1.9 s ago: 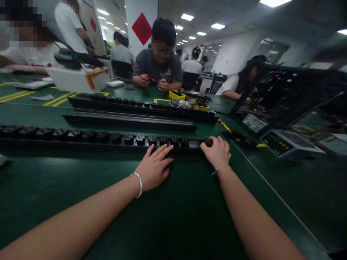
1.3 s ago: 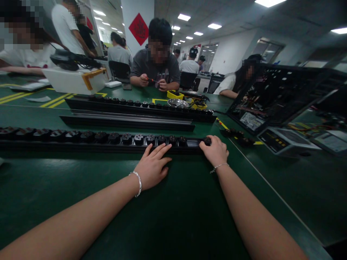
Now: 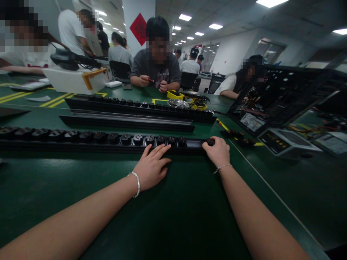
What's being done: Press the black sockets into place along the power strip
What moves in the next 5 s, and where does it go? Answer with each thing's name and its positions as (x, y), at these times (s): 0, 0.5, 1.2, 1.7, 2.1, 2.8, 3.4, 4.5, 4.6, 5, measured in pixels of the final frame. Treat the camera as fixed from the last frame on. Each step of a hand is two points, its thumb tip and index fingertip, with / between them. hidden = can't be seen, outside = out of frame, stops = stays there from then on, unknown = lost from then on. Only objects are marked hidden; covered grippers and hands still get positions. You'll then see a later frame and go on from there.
black socket module: (211, 142) (213, 142) (215, 142) (217, 142) (218, 142) (219, 142) (221, 142) (232, 144) (238, 145) (239, 143)
right hand: (205, 143)/(209, 139) (207, 143)/(210, 139) (210, 143)/(211, 139) (212, 143)/(214, 139) (212, 143)/(215, 138) (213, 143)/(216, 138) (215, 144)/(218, 139) (224, 145)/(227, 141) (230, 145)/(234, 142) (232, 143)/(236, 141)

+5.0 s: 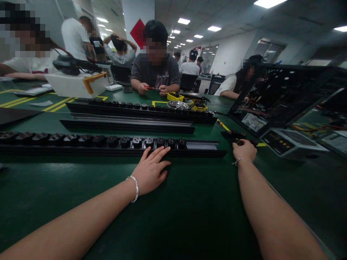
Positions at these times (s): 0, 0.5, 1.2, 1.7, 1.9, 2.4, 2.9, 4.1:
black socket module: (182, 144) (182, 144) (184, 144) (186, 144) (186, 144) (187, 144) (189, 144) (192, 144)
right hand: (233, 144)/(237, 142) (236, 140)/(239, 139) (181, 143)/(183, 138) (182, 143)/(184, 139) (182, 143)/(184, 139) (184, 143)/(186, 138) (185, 144)/(187, 138) (189, 143)/(191, 139)

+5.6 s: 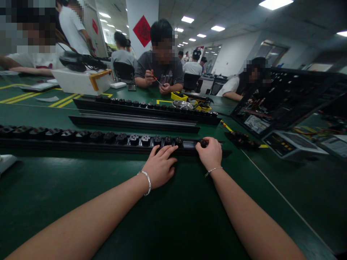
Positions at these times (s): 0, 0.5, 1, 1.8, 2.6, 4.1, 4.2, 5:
black socket module: (204, 143) (207, 143) (208, 143) (211, 143) (214, 144) (219, 143) (220, 143) (224, 144)
right hand: (200, 143)/(203, 141) (203, 143)/(206, 140) (204, 143)/(207, 140) (207, 143)/(210, 140) (210, 143)/(213, 140) (214, 144)/(218, 140) (215, 144)/(219, 140) (218, 144)/(222, 140)

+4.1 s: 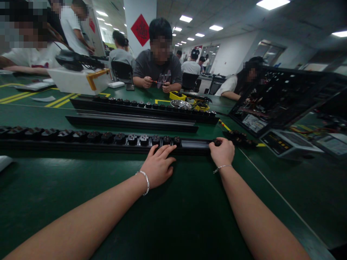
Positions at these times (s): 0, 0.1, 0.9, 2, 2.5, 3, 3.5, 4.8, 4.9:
black socket module: (217, 142) (218, 142) (222, 143) (231, 144) (269, 153) (268, 152) (262, 156) stops
right hand: (213, 143)/(216, 140) (213, 143)/(217, 140) (217, 143)/(221, 139) (226, 144)/(230, 141) (263, 156)/(268, 151) (263, 154)/(268, 150) (203, 145)/(201, 141) (176, 142)/(178, 138) (177, 142)/(179, 138)

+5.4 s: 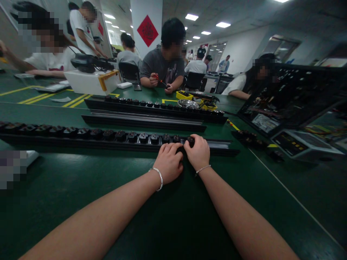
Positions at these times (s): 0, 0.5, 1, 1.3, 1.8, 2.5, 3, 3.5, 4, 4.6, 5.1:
black socket module: (191, 141) (191, 141) (191, 141) (192, 141) (194, 141) (194, 141) (194, 141) (195, 141) (195, 141) (197, 140) (198, 141)
right hand: (188, 141)/(190, 138) (187, 141)/(190, 137) (187, 141)/(190, 137) (188, 141)/(191, 137) (190, 141)/(193, 137) (191, 141)/(192, 136) (191, 141)/(194, 136) (191, 141)/(193, 137) (192, 141)/(194, 138) (194, 141)/(196, 135) (195, 141)/(197, 135)

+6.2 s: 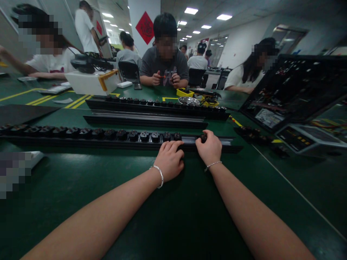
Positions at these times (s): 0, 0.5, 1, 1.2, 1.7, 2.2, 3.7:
black socket module: (203, 137) (206, 137) (207, 137) (207, 138) (209, 137) (211, 137) (214, 137)
right hand: (200, 139)/(203, 132) (202, 139)/(205, 131) (204, 139)/(206, 129) (205, 139)/(206, 129) (207, 140)/(208, 129) (209, 140)/(209, 129) (212, 139)/(212, 130)

